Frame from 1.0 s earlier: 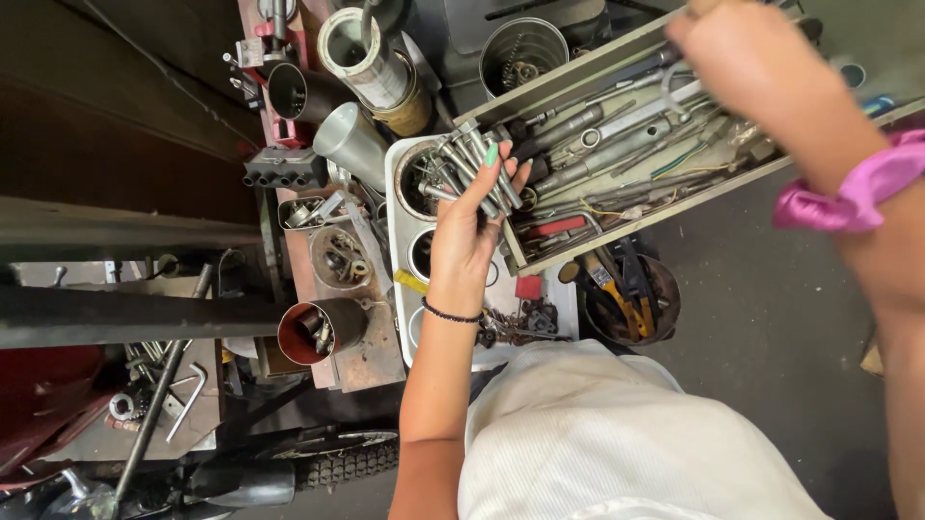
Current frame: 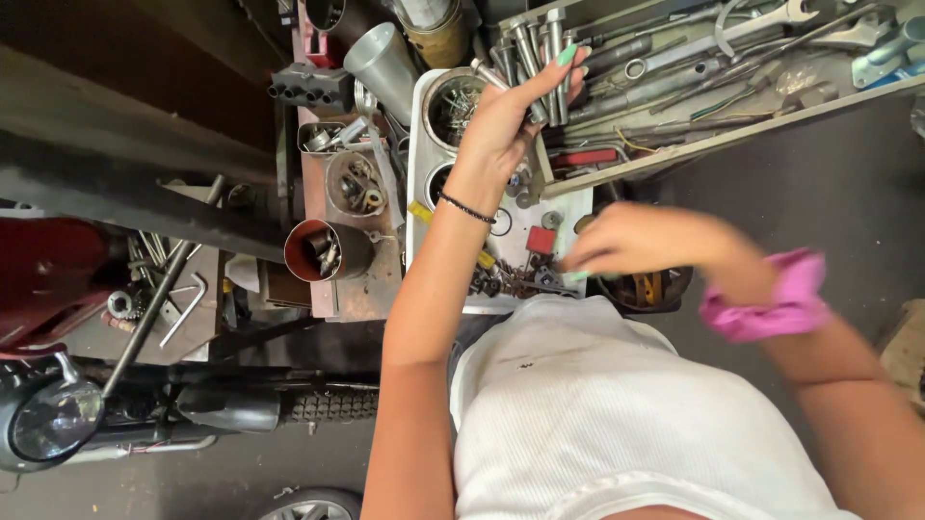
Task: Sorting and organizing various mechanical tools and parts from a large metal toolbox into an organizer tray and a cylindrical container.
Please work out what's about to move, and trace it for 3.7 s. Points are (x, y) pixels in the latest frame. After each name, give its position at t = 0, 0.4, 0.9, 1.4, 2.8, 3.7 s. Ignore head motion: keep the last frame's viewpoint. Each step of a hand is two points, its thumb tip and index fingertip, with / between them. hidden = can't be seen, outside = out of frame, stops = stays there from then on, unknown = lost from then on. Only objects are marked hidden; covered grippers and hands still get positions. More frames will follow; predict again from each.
bunch of long steel bolts: (532, 69) (540, 68) (536, 68) (516, 86) (420, 183) (506, 186)
left hand: (572, 64)/(579, 54) (578, 62)/(588, 60) (571, 64)/(581, 60) (548, 88)/(545, 79) (441, 175)/(437, 166) (535, 188)/(540, 166)
right hand: (576, 271)/(559, 269) (521, 253)/(516, 254) (551, 269)/(526, 255) (622, 146)/(619, 138) (643, 170)/(641, 156) (664, 176)/(662, 145)

